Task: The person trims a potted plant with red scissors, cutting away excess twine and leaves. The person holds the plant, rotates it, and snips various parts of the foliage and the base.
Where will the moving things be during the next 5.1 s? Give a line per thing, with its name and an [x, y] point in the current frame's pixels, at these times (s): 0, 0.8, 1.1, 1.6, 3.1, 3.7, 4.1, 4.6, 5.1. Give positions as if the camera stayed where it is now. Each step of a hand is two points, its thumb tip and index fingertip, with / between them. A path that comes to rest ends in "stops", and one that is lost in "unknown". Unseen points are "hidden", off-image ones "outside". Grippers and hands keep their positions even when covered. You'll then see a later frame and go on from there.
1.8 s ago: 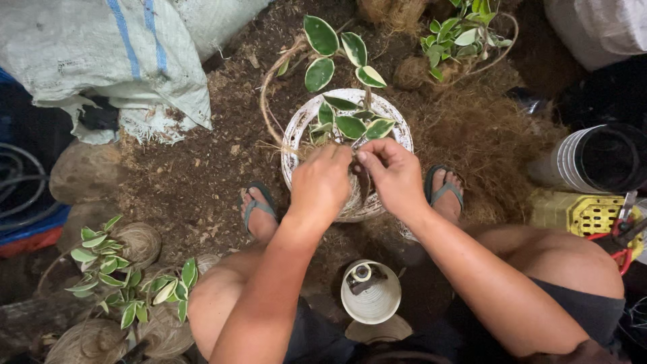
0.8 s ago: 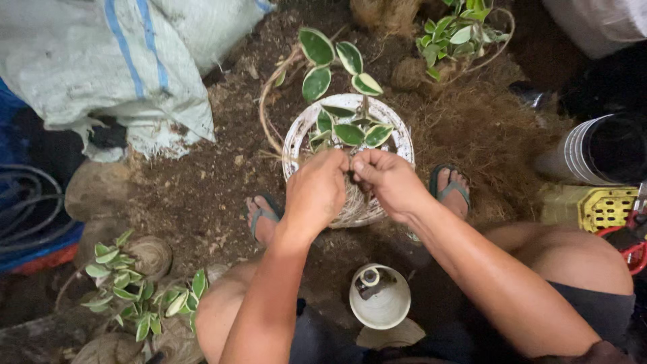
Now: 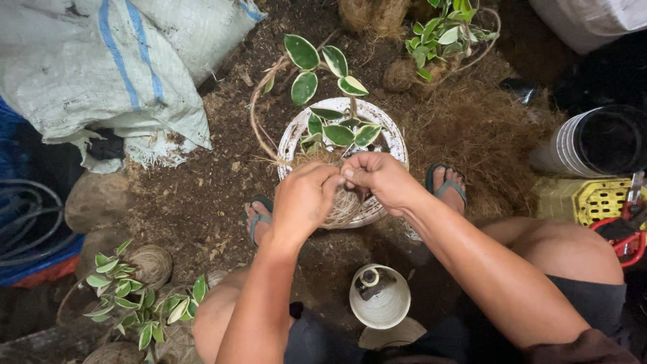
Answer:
variegated plant in twine-wrapped ball: [343, 200] [342, 186] stops
left hand: [339, 177]/[339, 172] [323, 172]/[322, 167] [325, 182]/[326, 168] [327, 186]/[329, 169] [321, 165]/[315, 168] [318, 172]/[313, 176] [331, 184]/[320, 185] [317, 177]/[316, 175] [316, 179]/[316, 175]
right hand: [345, 171]/[343, 175] [360, 160]/[355, 156] [358, 148]/[357, 143] [370, 147]/[362, 127] [374, 142]/[375, 144] [354, 164]/[364, 169] [346, 162]/[353, 173] [349, 156]/[358, 165] [350, 156]/[356, 164]

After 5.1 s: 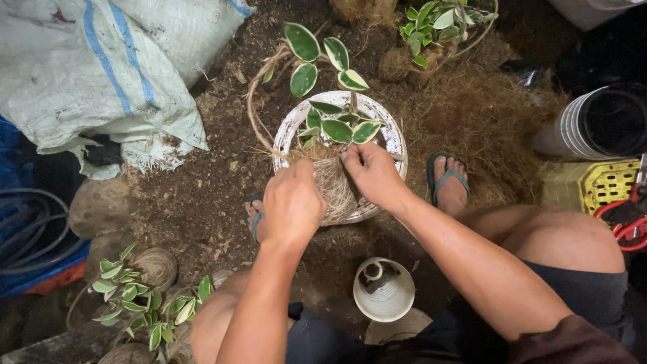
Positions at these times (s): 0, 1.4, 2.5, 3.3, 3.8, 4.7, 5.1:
left hand: [309, 179]/[309, 175] [326, 157]/[326, 156] [325, 166]/[325, 142] [316, 156]/[316, 152] [326, 171]/[323, 136] [328, 173]/[330, 140] [329, 172]/[330, 153]
right hand: [344, 154]/[350, 162] [354, 162]/[357, 167] [346, 158]/[344, 152] [343, 180]/[339, 169] [345, 177]/[337, 173] [349, 162]/[350, 157] [345, 165]/[351, 160]

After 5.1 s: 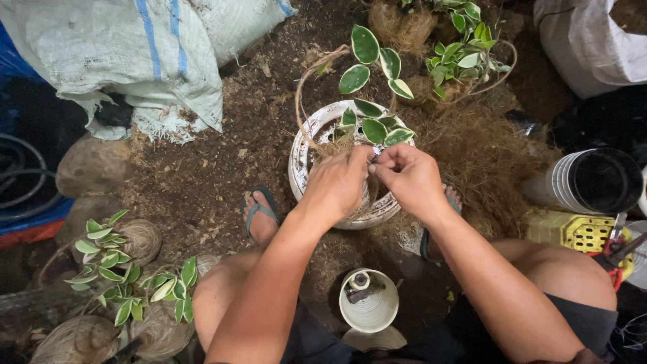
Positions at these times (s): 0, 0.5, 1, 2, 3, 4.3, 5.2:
variegated plant in twine-wrapped ball: [369, 188] [369, 188] [366, 192] [357, 183] [364, 181] [353, 160] [394, 170]
left hand: [360, 170]/[365, 152] [357, 176]/[366, 159] [360, 168]/[363, 158] [337, 162]/[333, 164] [355, 163]/[350, 160] [335, 145]/[322, 141] [339, 128]/[372, 118]
right hand: [374, 167]/[380, 164] [378, 169]/[376, 166] [371, 173]/[372, 176] [381, 163]/[380, 161] [381, 167]/[382, 162] [369, 150]/[376, 140] [457, 111]/[412, 117]

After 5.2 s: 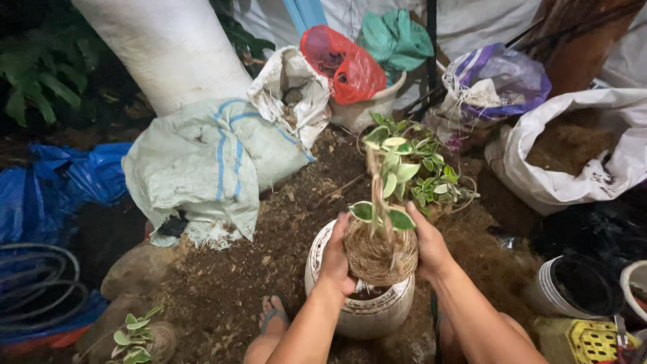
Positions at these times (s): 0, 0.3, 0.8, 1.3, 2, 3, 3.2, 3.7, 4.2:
variegated plant in twine-wrapped ball: [380, 249] [377, 248] [386, 241] [373, 240] [368, 248] [358, 248] [362, 247] [374, 229] [380, 232]
left hand: [340, 217]/[362, 214] [335, 221]/[361, 218] [315, 221]/[354, 226] [329, 217]/[356, 210] [312, 223]/[361, 208] [306, 230]/[334, 213] [311, 221]/[340, 208] [378, 265]/[338, 213] [402, 288]/[349, 233]
right hand: [416, 207]/[389, 213] [417, 203]/[388, 205] [416, 196]/[390, 196] [410, 195]/[380, 197] [396, 234]/[375, 201] [399, 226]/[386, 204] [417, 203]/[372, 199] [406, 203]/[373, 202] [406, 206]/[379, 207]

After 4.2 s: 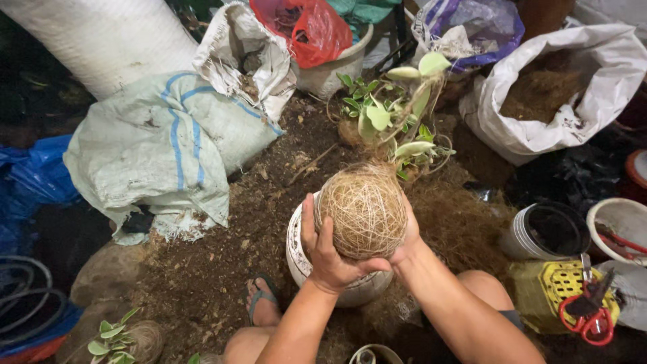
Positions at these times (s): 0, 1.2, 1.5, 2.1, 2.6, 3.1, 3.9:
variegated plant in twine-wrapped ball: [362, 212] [349, 220] [351, 227] [354, 233] [355, 234] [348, 224] [356, 213]
left hand: [389, 271]/[327, 220] [301, 203]/[328, 193] [306, 200]/[326, 192] [283, 203]/[326, 196] [298, 212]/[330, 199] [296, 216]/[322, 196] [343, 226]/[316, 193]
right hand: [389, 181]/[359, 183] [397, 183]/[363, 183] [387, 191]/[360, 188] [385, 215]/[353, 193] [385, 184]/[355, 172] [379, 196]/[356, 193] [387, 189]/[352, 185]

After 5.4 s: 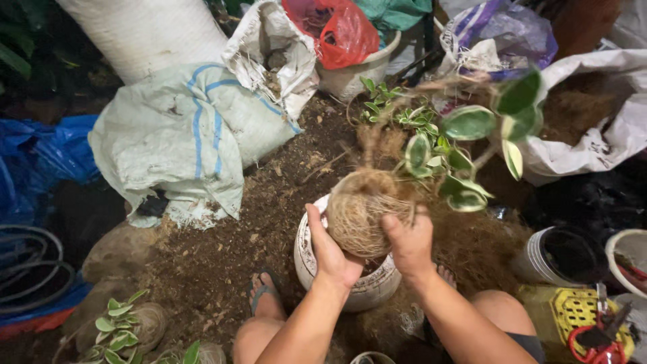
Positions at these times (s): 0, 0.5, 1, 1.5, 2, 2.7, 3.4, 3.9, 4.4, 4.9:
variegated plant in twine-wrapped ball: [368, 212] [368, 202] [344, 184] [330, 189] [356, 188] [353, 191] [361, 210] [346, 193] [320, 194] [315, 199]
red scissors: [602, 340] [602, 340] [602, 340] [605, 334] [635, 327] [624, 326] [414, 242] [406, 226] [413, 237] [407, 244]
left hand: [307, 207]/[357, 193] [319, 197]/[348, 176] [319, 184]/[332, 157] [326, 179]/[340, 173] [338, 188]/[340, 159] [330, 187]/[340, 161] [323, 201]/[348, 192] [321, 204]/[317, 180] [295, 195]/[289, 173] [293, 204]/[286, 174]
right hand: [387, 216]/[387, 193] [382, 204]/[386, 181] [567, 269]/[568, 273] [579, 346]/[609, 356] [616, 346]/[636, 345] [607, 317]/[622, 317] [391, 248]/[410, 222] [385, 233]/[392, 208] [399, 249]/[397, 240] [387, 248]/[396, 242]

